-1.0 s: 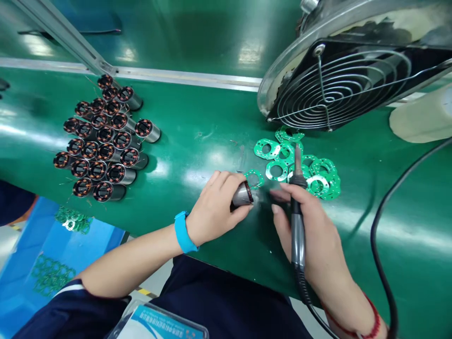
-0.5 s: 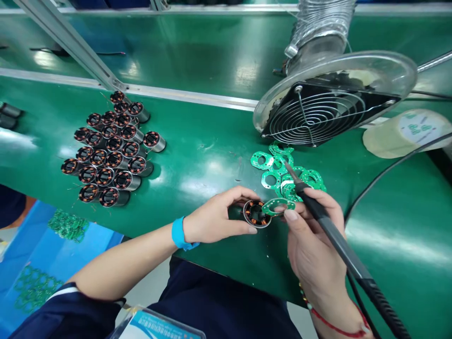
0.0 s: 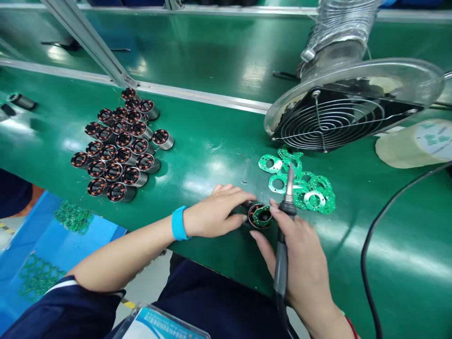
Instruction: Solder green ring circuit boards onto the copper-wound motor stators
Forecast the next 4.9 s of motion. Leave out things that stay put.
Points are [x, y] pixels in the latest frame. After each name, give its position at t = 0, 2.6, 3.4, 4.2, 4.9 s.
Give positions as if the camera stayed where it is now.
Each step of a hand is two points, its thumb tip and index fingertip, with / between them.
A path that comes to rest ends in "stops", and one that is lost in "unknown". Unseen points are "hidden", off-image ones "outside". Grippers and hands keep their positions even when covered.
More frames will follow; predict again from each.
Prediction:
soldering iron: [284, 235] [332, 260] [288, 223] [295, 235] [301, 247]
copper-wound motor stator: [258, 217] [260, 214] [266, 212] stops
left hand: [243, 216]/[257, 205] [246, 205]/[246, 207] [258, 207]/[259, 211] [251, 200]/[253, 209] [255, 202]/[253, 209]
right hand: [256, 226]/[264, 204] [290, 239]/[294, 212] [259, 218]/[267, 196] unknown

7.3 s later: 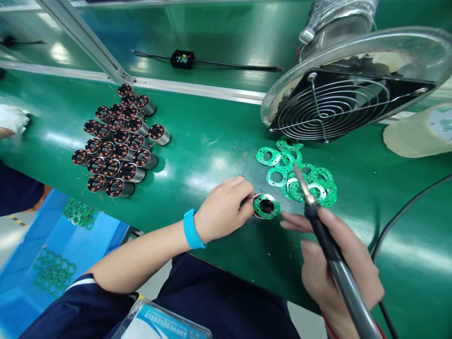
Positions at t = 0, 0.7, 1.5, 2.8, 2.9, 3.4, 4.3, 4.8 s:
soldering iron: [331, 250] [319, 237] [317, 243] [324, 246] [324, 239] [326, 256] [314, 246] [318, 246]
copper-wound motor stator: [265, 208] [259, 210] [259, 205] [262, 213] [262, 215] [257, 229] [262, 227] [264, 227]
green ring circuit board: [266, 205] [261, 212] [262, 215] [268, 222] [264, 220] [259, 235] [264, 232] [266, 230]
left hand: [247, 197]/[250, 205] [267, 211]/[272, 210] [255, 214]/[258, 182] [260, 226]/[262, 189] [262, 226]/[260, 196] [260, 234]/[263, 211] [265, 227]/[268, 214] [266, 224]/[270, 212]
right hand: [295, 236]/[304, 208] [274, 220]/[283, 197] [270, 224]/[289, 199] [283, 220]/[292, 200] [284, 222]/[299, 201] [282, 228]/[279, 215] [276, 221]/[276, 202] [277, 237]/[290, 212]

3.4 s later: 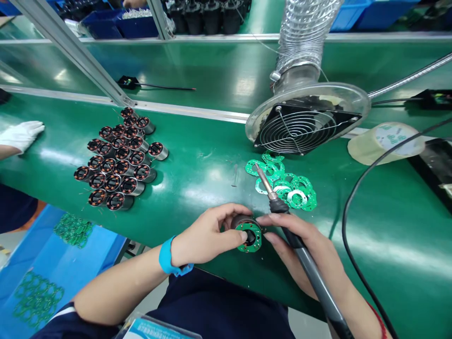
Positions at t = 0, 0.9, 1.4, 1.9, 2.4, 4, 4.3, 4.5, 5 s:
soldering iron: [300, 250] [292, 243] [295, 242] [297, 240] [295, 235] hidden [330, 237] [265, 230] [294, 203]
copper-wound motor stator: [246, 232] [250, 230] [252, 229] [253, 231] [253, 223] [210, 84] stops
green ring circuit board: [248, 236] [253, 234] [254, 232] [255, 234] [254, 224] [210, 78] stops
copper-wound motor stator: [158, 151] [158, 151] [158, 151] [158, 151] [158, 151] [150, 149] [206, 185] [237, 215] [233, 195]
left hand: [249, 236]/[253, 216] [254, 230]/[258, 219] [254, 227]/[259, 218] [254, 227]/[260, 220] [253, 219]/[262, 215] [161, 155]/[159, 153] [208, 193]/[211, 191] [237, 227]/[243, 210] [229, 202]/[240, 191]
right hand: [267, 230]/[262, 217] [262, 224]/[262, 207] [263, 238]/[272, 215] [262, 224]/[269, 206] [259, 234]/[277, 205] unknown

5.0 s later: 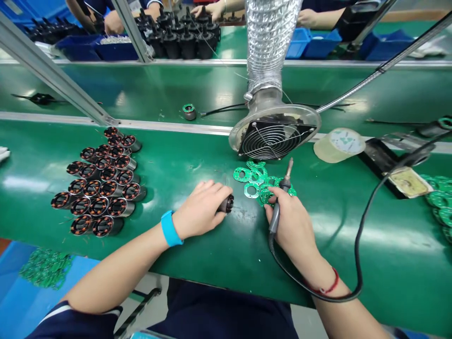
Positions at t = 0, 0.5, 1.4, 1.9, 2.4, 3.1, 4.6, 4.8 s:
soldering iron: [279, 202] [261, 215] [257, 216] [281, 239] [279, 242] [280, 245] [278, 229] [288, 235]
copper-wound motor stator: [225, 202] [213, 200] [213, 200] [213, 207] [215, 201] [216, 199] [217, 200] [227, 214]
green ring circuit board: hidden hidden hidden [249, 210] [249, 210] [249, 210] [260, 208] [263, 210]
green ring circuit board: hidden [241, 210] [242, 210] [232, 205] [232, 205] [232, 205] [232, 205] hidden
left hand: [222, 210]/[231, 198] [217, 211]/[224, 194] [216, 211]/[223, 195] [216, 215]/[226, 206] [213, 204]/[228, 200] [212, 200]/[228, 198] [222, 208]/[229, 195] [234, 225]/[238, 208]
right hand: [266, 203]/[265, 190] [243, 215]/[246, 200] [249, 213]/[239, 204] [262, 230]/[261, 220] [260, 230]/[261, 226] [259, 234]/[260, 229] [260, 224]/[260, 210] [261, 224]/[272, 206]

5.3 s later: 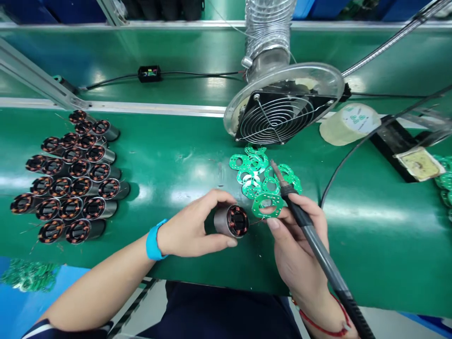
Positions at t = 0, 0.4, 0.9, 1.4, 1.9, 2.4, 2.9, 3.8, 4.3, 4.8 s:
soldering iron: [311, 235] [264, 220] [260, 224] [256, 222] [275, 233] [288, 248] [288, 246] [246, 220] [254, 236] [285, 251]
copper-wound motor stator: [232, 220] [229, 211] [232, 214] [231, 213] [231, 212] [231, 214] [233, 213] [230, 209] stops
green ring circuit board: [268, 205] [233, 209] [233, 214] [232, 213] [231, 212] [231, 215] [233, 214] [230, 209] stops
left hand: [237, 239]/[240, 207] [226, 220]/[229, 203] [221, 208]/[222, 212] [231, 204]/[227, 205] [225, 201]/[224, 203] [221, 203]/[223, 207] [221, 203]/[223, 206] [220, 199]/[224, 207] [220, 202]/[224, 208] [216, 200]/[220, 207]
right hand: [269, 215]/[288, 195] [239, 214]/[241, 192] [230, 225]/[236, 196] [235, 219]/[229, 194] [254, 224]/[254, 201] [283, 252]/[268, 235] [262, 234]/[259, 212] [226, 215]/[229, 193] [234, 217]/[225, 206] [266, 243]/[255, 230]

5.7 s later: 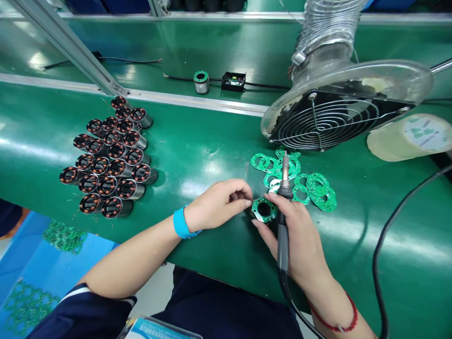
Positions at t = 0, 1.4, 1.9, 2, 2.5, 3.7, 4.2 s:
soldering iron: [283, 224] [328, 254] [292, 228] [292, 228] [345, 257] [331, 237] [308, 242]
copper-wound motor stator: [262, 210] [263, 210] [264, 211] [262, 211] [271, 231] [266, 208] [269, 230]
green ring circuit board: [263, 209] [264, 209] [266, 211] [264, 211] [272, 231] [272, 219] [270, 230]
left hand: [247, 202]/[249, 202] [243, 199]/[247, 205] [264, 211]/[264, 203] [267, 214]/[270, 206] [283, 240]/[281, 225] [270, 226]/[267, 197] [278, 230]/[269, 219]
right hand: [257, 216]/[263, 194] [294, 238]/[300, 213] [258, 219]/[268, 195] [259, 222]/[273, 196] [292, 229]/[320, 219] [287, 216]/[295, 194] [264, 238]/[292, 210]

